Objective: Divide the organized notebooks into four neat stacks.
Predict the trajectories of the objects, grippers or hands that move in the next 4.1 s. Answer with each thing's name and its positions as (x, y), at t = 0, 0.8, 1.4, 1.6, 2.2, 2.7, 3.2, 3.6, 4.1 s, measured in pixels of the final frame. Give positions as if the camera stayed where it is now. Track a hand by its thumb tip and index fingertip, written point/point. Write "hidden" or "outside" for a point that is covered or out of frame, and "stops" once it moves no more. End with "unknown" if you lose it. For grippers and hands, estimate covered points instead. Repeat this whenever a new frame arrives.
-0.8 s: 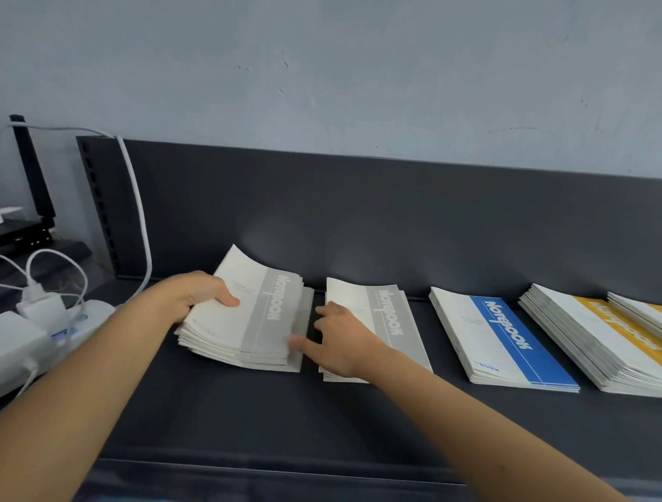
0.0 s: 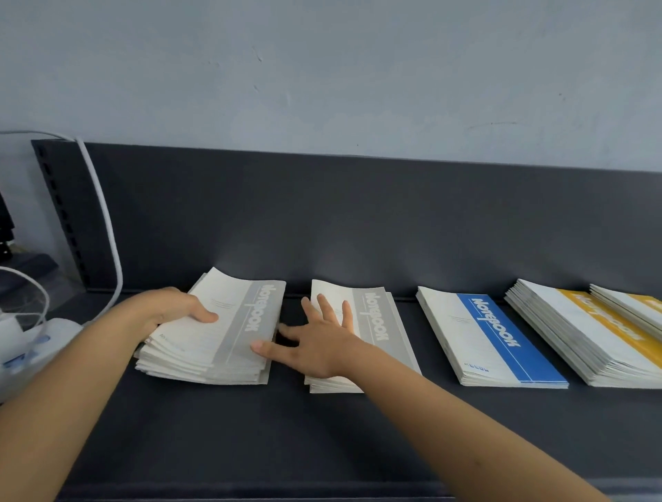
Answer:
stack of gray-striped notebooks: (215, 331) (218, 309) (218, 309) (218, 309) (218, 309) (218, 309) (218, 309) (218, 309) hidden
stack of yellow-striped notebooks: (635, 309) (635, 309) (635, 309) (635, 309) (635, 309) outside outside outside outside
left hand: (214, 325)/(207, 327) (345, 327)/(324, 303) (358, 326)/(323, 302) (399, 324)/(361, 302) (637, 340)/(565, 311) (610, 346)/(553, 301) outside outside outside/(650, 322)
right hand: (255, 348)/(276, 323) (366, 320)/(378, 315) (373, 319)/(384, 317) (417, 306)/(420, 293) (660, 319)/(657, 299) outside outside/(650, 326) outside outside

